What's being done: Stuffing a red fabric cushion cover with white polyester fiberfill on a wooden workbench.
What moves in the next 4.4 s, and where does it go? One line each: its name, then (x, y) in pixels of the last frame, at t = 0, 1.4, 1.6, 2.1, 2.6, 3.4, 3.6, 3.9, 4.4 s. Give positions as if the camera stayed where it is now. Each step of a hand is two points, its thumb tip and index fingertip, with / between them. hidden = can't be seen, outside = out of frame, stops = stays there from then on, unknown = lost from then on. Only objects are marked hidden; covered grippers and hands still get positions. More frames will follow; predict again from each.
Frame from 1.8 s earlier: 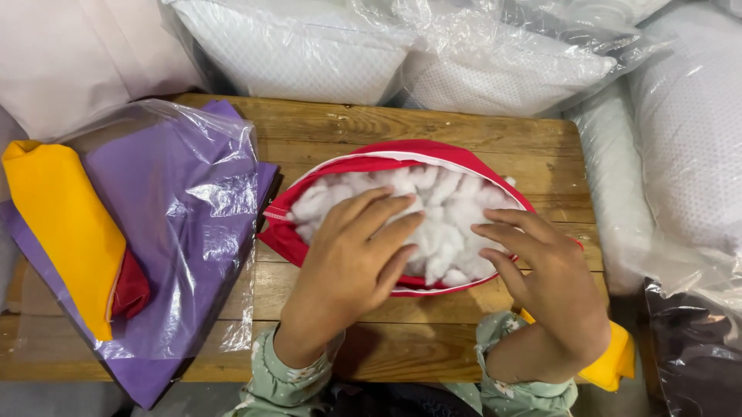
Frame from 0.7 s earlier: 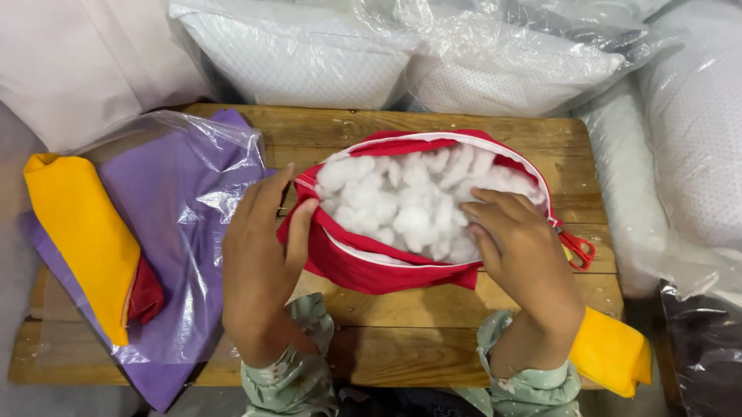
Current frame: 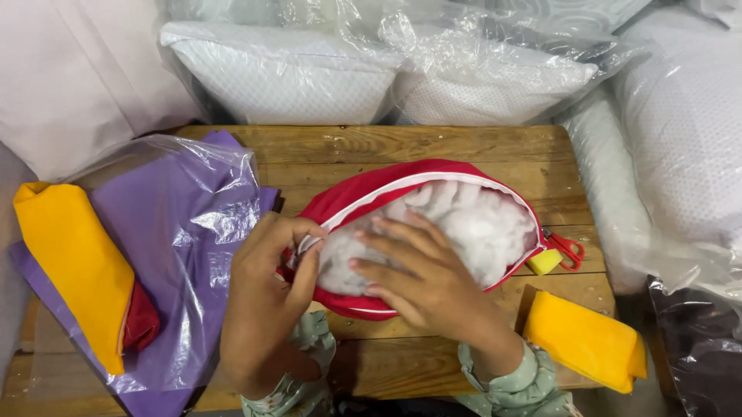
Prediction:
red zippered cushion cover: (412, 237) (398, 232) (398, 234) (391, 247) (392, 259) (403, 241) (400, 247) stops
mass of white fiberfill: (423, 235) (400, 224) (401, 225) (405, 270) (399, 259) (418, 249) (414, 248) (400, 244) (407, 235)
left hand: (318, 244)/(324, 241) (379, 257)/(375, 247) (418, 272)/(419, 226) (343, 276)/(341, 242) (380, 339)/(366, 226) (374, 286)/(375, 212) (399, 295)/(386, 231) (341, 244)/(342, 250) (384, 261)/(406, 234)
right hand: (364, 287)/(352, 266) (433, 234)/(418, 221) (428, 228)/(430, 224) (451, 272)/(459, 242) (430, 258)/(433, 247) (479, 241)/(460, 198) (454, 233)/(442, 227) (406, 239)/(403, 235) (400, 281)/(392, 268)

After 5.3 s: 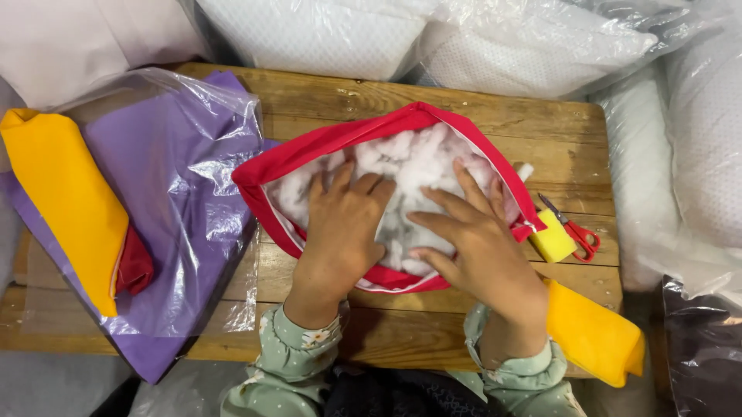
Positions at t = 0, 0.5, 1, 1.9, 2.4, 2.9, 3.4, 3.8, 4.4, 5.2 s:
red zippered cushion cover: (388, 199) (402, 229) (394, 218) (413, 202) (427, 169) stops
mass of white fiberfill: (400, 197) (425, 230) (414, 216) (415, 211) (436, 178) stops
clear plastic fiberfill bag: (197, 394) (197, 394) (197, 394) (197, 394) (197, 394) (197, 394) (171, 373) (188, 385) (175, 391) (142, 375)
left hand: (375, 250)/(388, 189) (405, 252)/(396, 205) (388, 245)/(359, 160) (347, 250)/(339, 228) (354, 345)/(344, 332) outside outside outside outside/(153, 405) outside
right hand: (412, 258)/(410, 219) (453, 328)/(468, 231) (428, 225)/(426, 213) (431, 249)/(424, 225) (455, 285)/(464, 270) outside (251, 389)/(221, 363) outside (201, 403)/(182, 386) outside

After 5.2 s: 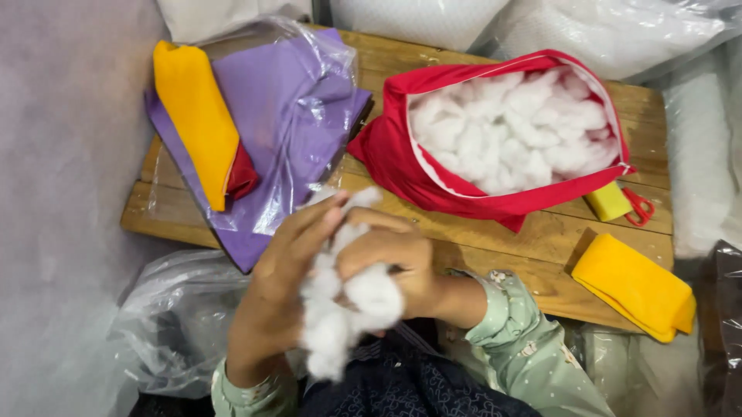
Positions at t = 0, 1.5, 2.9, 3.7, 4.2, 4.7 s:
red zippered cushion cover: (499, 139) (461, 175) (455, 186) (456, 184) stops
mass of white fiberfill: (514, 130) (489, 167) (479, 180) (477, 181) (486, 163) (479, 168)
handful of white fiberfill: (345, 290) (524, 106) (499, 124) (506, 123) hidden hidden
left hand: (367, 305)/(339, 214) (491, 117)/(499, 111) (438, 133)/(456, 112) (440, 133)/(463, 95) (526, 189)/(539, 71) (445, 123)/(473, 89)
right hand: (333, 294)/(342, 279) (529, 148)/(537, 94) (570, 117)/(555, 117) (575, 119)/(562, 118) (517, 162)/(508, 111) (584, 99)/(556, 88)

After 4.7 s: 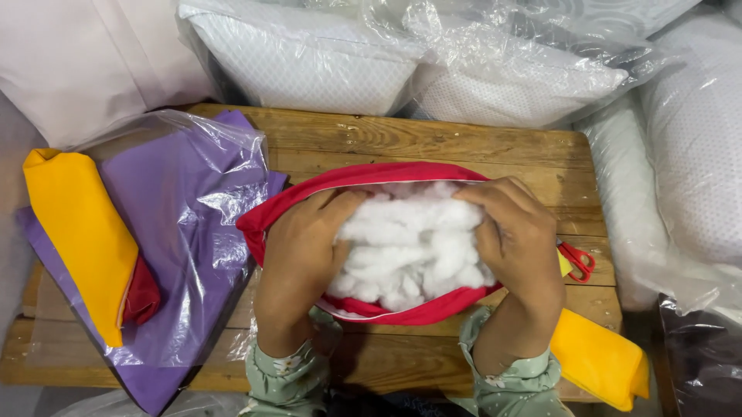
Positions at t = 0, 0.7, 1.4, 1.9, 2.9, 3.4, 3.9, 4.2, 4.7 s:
red zippered cushion cover: (394, 243) (395, 233) (403, 237) (396, 240) (417, 251) (418, 256) (409, 269) (404, 262) (404, 261)
mass of white fiberfill: (408, 246) (395, 230) (406, 233) (387, 237) (411, 244) (428, 254) (424, 273) (423, 257) (410, 265)
left hand: (346, 235)/(370, 195) (401, 238)/(426, 218) (416, 283)/(474, 252) (468, 274)/(475, 261) (344, 252)/(351, 238) (392, 283)/(414, 211) (395, 295)/(395, 220) (361, 303)/(364, 199) (356, 279)/(365, 211)
right hand: (484, 205)/(452, 196) (469, 223)/(459, 220) (565, 244)/(573, 219) (539, 249)/(543, 231) (479, 267)/(450, 240) (413, 283)/(395, 257) (493, 282)/(457, 211) (394, 289)/(374, 222) (460, 272)/(452, 206)

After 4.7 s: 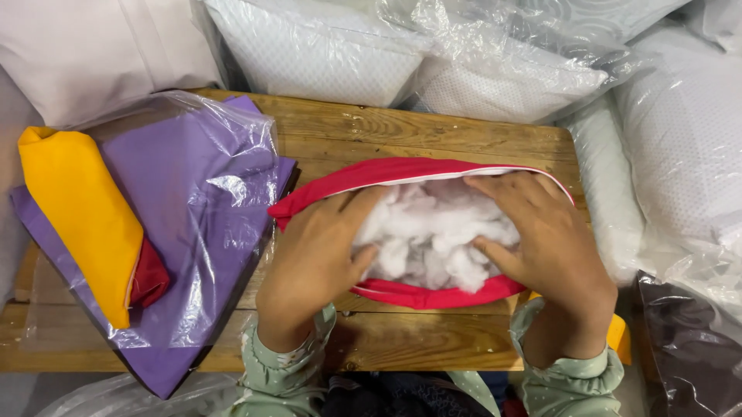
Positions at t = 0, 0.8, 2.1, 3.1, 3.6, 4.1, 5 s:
red zippered cushion cover: (423, 232) (432, 230) (428, 225) (440, 220) (428, 219) (422, 214) (423, 227)
mass of white fiberfill: (429, 235) (434, 228) (436, 227) (440, 215) (437, 211) (428, 205) (437, 221)
left hand: (377, 250)/(387, 186) (377, 269)/(409, 200) (354, 224)/(395, 196) (340, 204)/(332, 182) (322, 185)/(309, 160) (421, 246)/(422, 211) (408, 268)/(428, 215)
right hand: (475, 242)/(469, 179) (465, 231)/(437, 229) (478, 221)/(464, 218) (394, 259)/(368, 229) (368, 260)/(349, 213) (452, 257)/(436, 211) (425, 262)/(429, 265)

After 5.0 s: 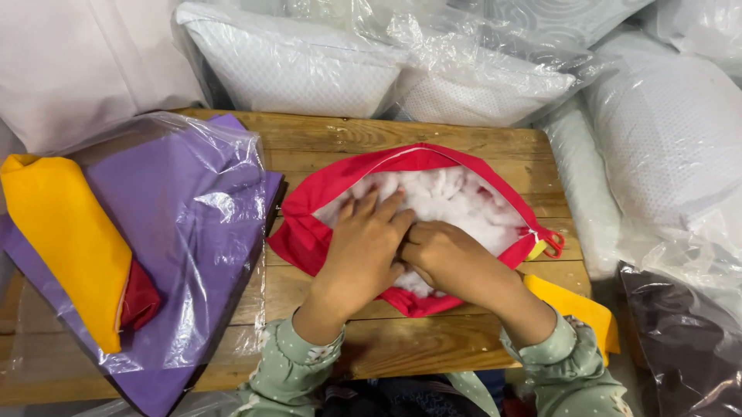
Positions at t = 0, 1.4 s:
left hand: (395, 267)/(410, 215) (262, 201)/(293, 186)
right hand: (410, 260)/(414, 263) (543, 220)/(537, 203)

